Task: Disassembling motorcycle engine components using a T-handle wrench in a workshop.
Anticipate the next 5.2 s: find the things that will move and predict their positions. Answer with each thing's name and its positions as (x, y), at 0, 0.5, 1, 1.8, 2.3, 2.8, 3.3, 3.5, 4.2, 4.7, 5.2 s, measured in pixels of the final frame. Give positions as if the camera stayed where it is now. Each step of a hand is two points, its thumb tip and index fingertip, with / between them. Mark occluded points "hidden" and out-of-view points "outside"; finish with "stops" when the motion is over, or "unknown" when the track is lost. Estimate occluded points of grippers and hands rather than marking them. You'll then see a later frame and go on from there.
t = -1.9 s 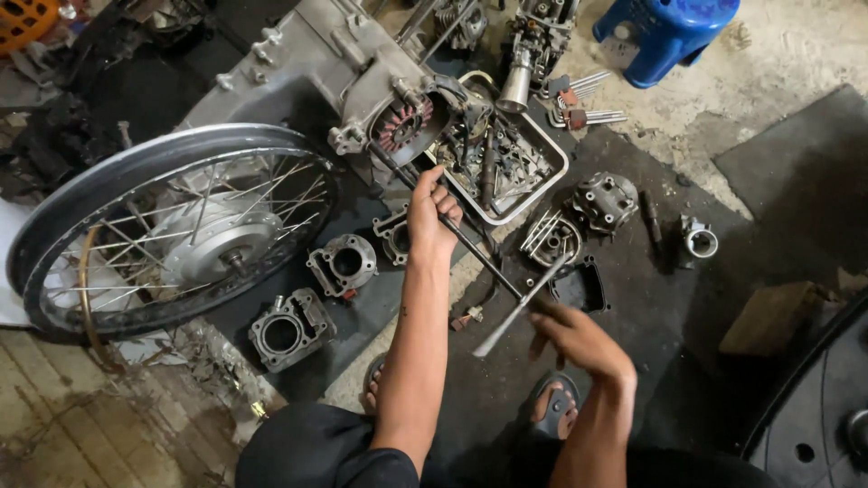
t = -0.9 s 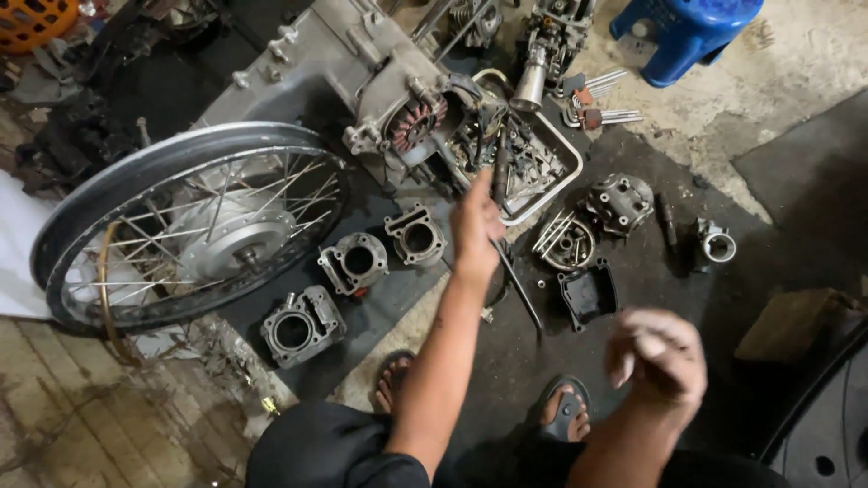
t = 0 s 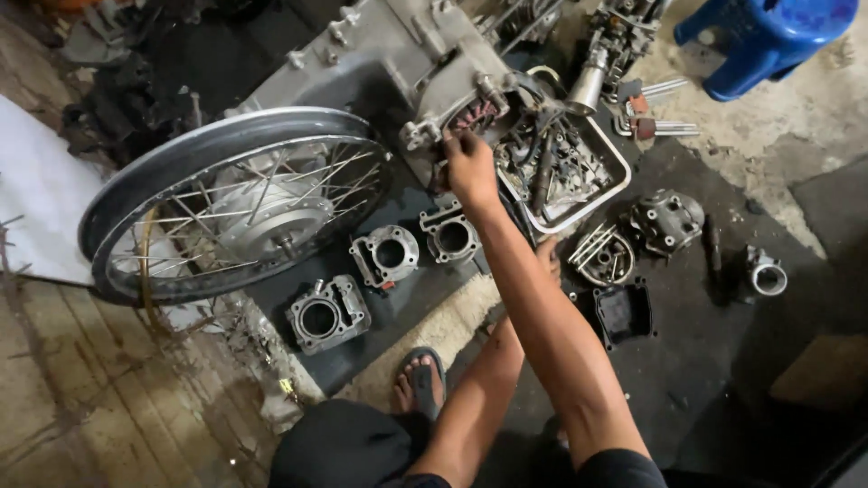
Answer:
black T-handle wrench: (532, 244) (523, 256) (527, 292) (526, 284) (523, 261) (496, 256) (487, 255) (489, 256) (493, 257) (483, 273) (486, 265)
long steel bolt: (445, 141) (460, 164) (577, 238) (572, 263) hidden hidden hidden hidden hidden hidden hidden
left hand: (512, 226)/(514, 241) (515, 228)/(514, 247) (532, 238)/(529, 256) (523, 230)/(523, 248) (504, 182)/(502, 211) (456, 165)/(460, 195) (396, 163)/(426, 140) (405, 159)/(425, 137) (411, 158)/(432, 131) (477, 220)/(482, 240) (488, 234)/(490, 253)
right hand: (448, 134)/(442, 146) (444, 176)/(448, 176) (605, 236)/(601, 230) (568, 271)/(568, 264) (547, 308)/(535, 282) (614, 408)/(540, 295) (540, 349)/(532, 298) (543, 352)/(528, 301) (542, 349)/(532, 302) (518, 366)/(507, 314) (525, 345)/(524, 308)

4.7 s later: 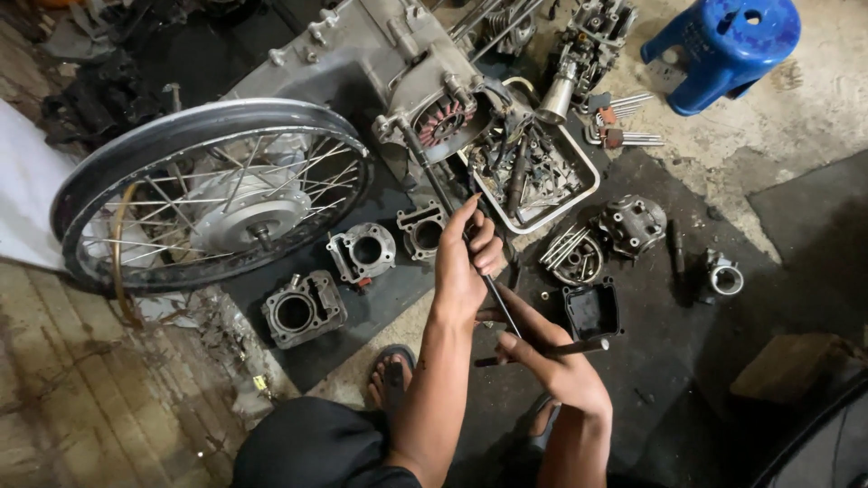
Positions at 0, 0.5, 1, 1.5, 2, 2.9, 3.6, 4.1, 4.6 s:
black T-handle wrench: (473, 255) (476, 246) (484, 260) (517, 241) (510, 245) (486, 237) (483, 238) (480, 249) (485, 252)
left hand: (468, 203)/(472, 223) (478, 217)/(480, 235) (413, 161)/(440, 166) (404, 136)/(414, 134) (399, 143)/(412, 137) (430, 169)/(433, 151) (477, 209)/(500, 234) (473, 210)/(473, 235) (485, 204)/(478, 229)
right hand: (506, 343)/(496, 295) (513, 322)/(512, 287) (528, 326)/(521, 286) (576, 318)/(570, 289) (570, 316)/(558, 288) (544, 316)/(535, 282) (548, 303)/(527, 274) (513, 345)/(535, 294) (606, 351)/(609, 333)

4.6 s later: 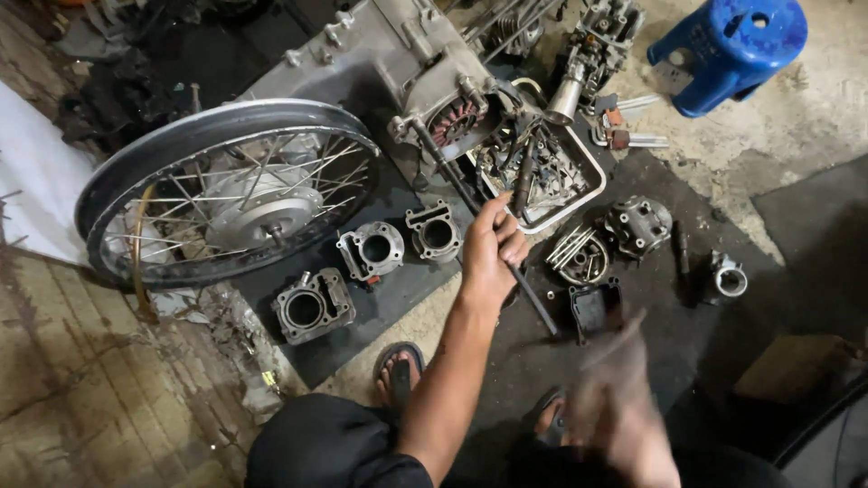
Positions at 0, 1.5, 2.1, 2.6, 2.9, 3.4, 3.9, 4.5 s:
left hand: (502, 200)/(494, 224) (477, 174)/(481, 186) (430, 147)/(447, 138) (434, 141)/(446, 136) (421, 135)/(436, 127) (423, 140)/(432, 122) (422, 138)/(434, 124) (422, 138)/(442, 129)
right hand: (615, 351)/(618, 333) (532, 401)/(514, 377) (545, 369)/(549, 322) (566, 372)/(570, 331) (565, 371)/(567, 331) stops

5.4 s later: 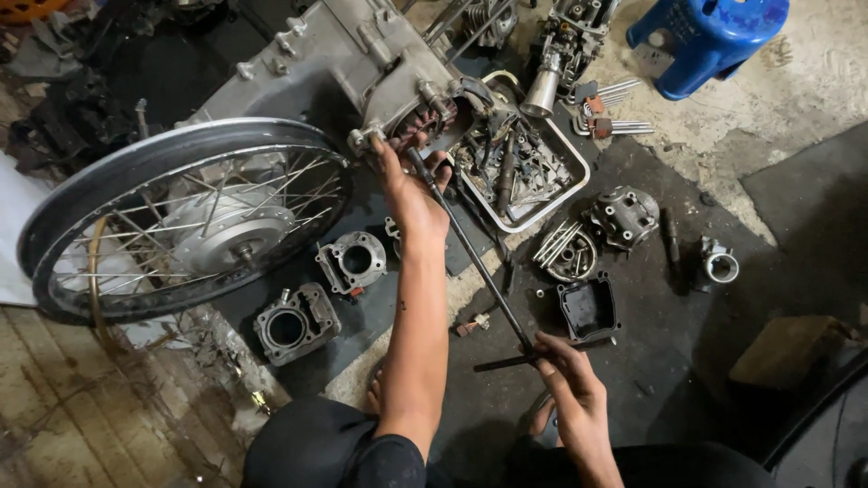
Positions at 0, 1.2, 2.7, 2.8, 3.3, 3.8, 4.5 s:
black T-handle wrench: (477, 263) (476, 263) (473, 265) (475, 264) (518, 278) (664, 315) (645, 321)
long steel bolt: hidden hidden (381, 152) (382, 151) (439, 177) (572, 231) (556, 250)
left hand: (375, 148)/(401, 135) (373, 149)/(402, 139) (377, 158)/(403, 141) (377, 160)/(404, 143) (438, 186)/(462, 176) (570, 234)/(562, 244) (565, 264)/(569, 265)
right hand: (545, 368)/(540, 338) (544, 370)/(537, 342) (541, 371)/(532, 345) (543, 371)/(534, 345) (589, 367)/(596, 338) (725, 382)/(756, 377) (713, 376)/(745, 361)

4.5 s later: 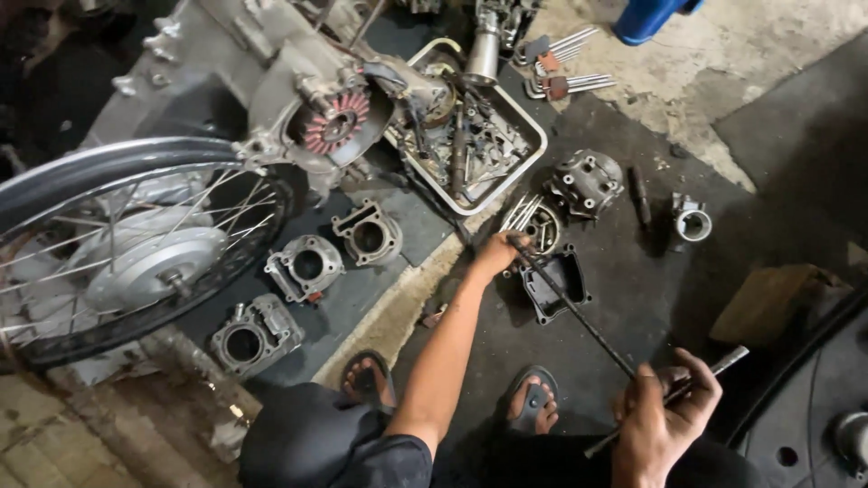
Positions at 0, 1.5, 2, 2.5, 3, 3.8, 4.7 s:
black T-handle wrench: (576, 314) (435, 183) (443, 178) (455, 182) (462, 194) (457, 181) (463, 191)
left hand: (521, 242)/(526, 241) (375, 100)/(387, 111) (409, 131)/(420, 135) (449, 152)/(453, 169) (466, 134)/(458, 152) (455, 135)/(452, 153) (453, 129)/(443, 152)
right hand: (646, 373)/(680, 355) (478, 220)/(491, 211) (485, 216)/(501, 200) (507, 226)/(520, 210) (512, 271)/(505, 262) (543, 227)/(532, 218) (536, 227)/(513, 236)

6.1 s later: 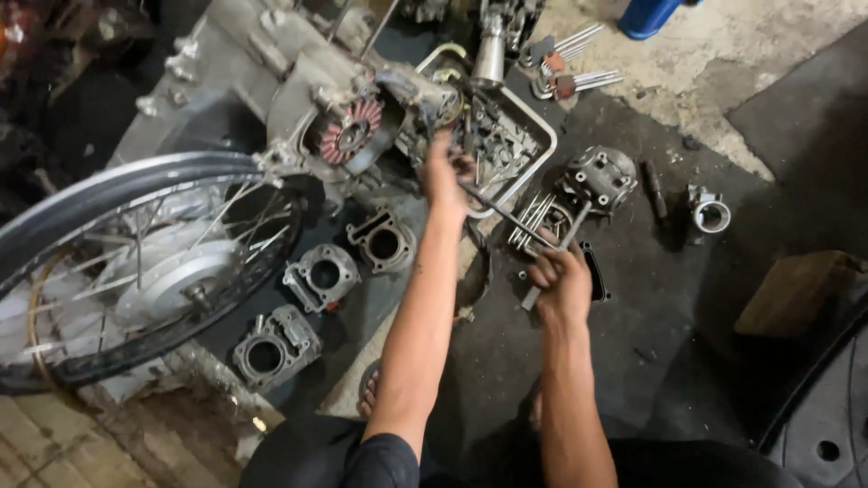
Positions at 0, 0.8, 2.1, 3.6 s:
black T-handle wrench: (491, 207) (467, 190) (472, 188) (474, 190)
left hand: (441, 125)/(447, 147) (424, 128)/(413, 131) (463, 148)/(467, 169) (450, 122)/(450, 143)
right hand: (550, 246)/(568, 228) (526, 231)/(534, 228) (528, 216)/(533, 204) (511, 265)/(511, 246)

